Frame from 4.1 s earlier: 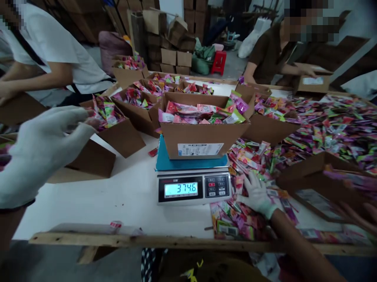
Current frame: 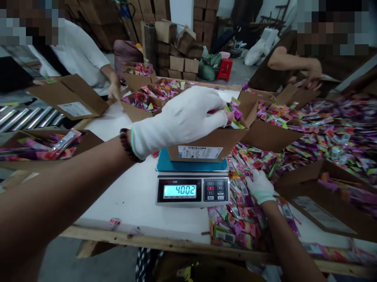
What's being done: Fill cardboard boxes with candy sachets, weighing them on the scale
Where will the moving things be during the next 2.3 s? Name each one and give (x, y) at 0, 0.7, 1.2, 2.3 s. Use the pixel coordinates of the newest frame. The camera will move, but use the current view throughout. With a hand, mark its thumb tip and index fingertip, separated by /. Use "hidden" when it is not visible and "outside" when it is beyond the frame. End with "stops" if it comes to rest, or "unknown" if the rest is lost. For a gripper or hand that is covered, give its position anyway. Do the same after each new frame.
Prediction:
right hand: (248, 175)/(251, 173) (271, 142)/(267, 140) (240, 169)/(246, 174) (245, 96)/(243, 98)

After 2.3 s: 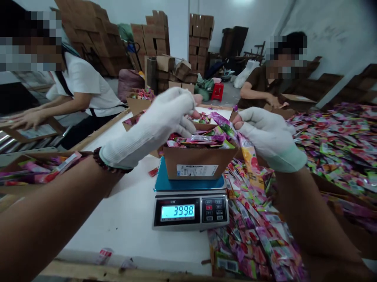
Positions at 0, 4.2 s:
left hand: (197, 102)/(199, 109) (128, 215)/(129, 208)
right hand: (232, 124)/(231, 125) (199, 120)/(191, 114)

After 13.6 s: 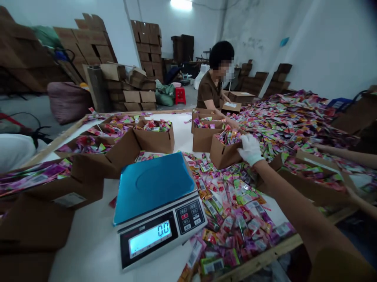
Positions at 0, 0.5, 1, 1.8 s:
plain open cardboard candy box: (229, 149) (200, 147) (153, 169) (157, 171)
right hand: (237, 149)/(238, 141) (208, 150)/(209, 144) (178, 171)/(171, 137) (228, 165)/(228, 163)

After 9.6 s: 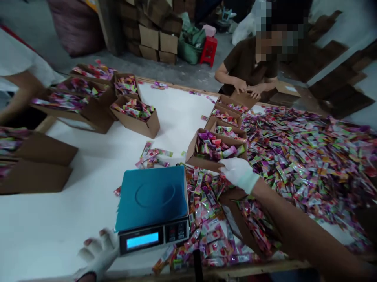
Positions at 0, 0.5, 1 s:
open cardboard box of purple sachets: (217, 152) (145, 200) (167, 187)
right hand: (220, 168)/(219, 167) (146, 236)/(142, 229) (192, 229)/(208, 213)

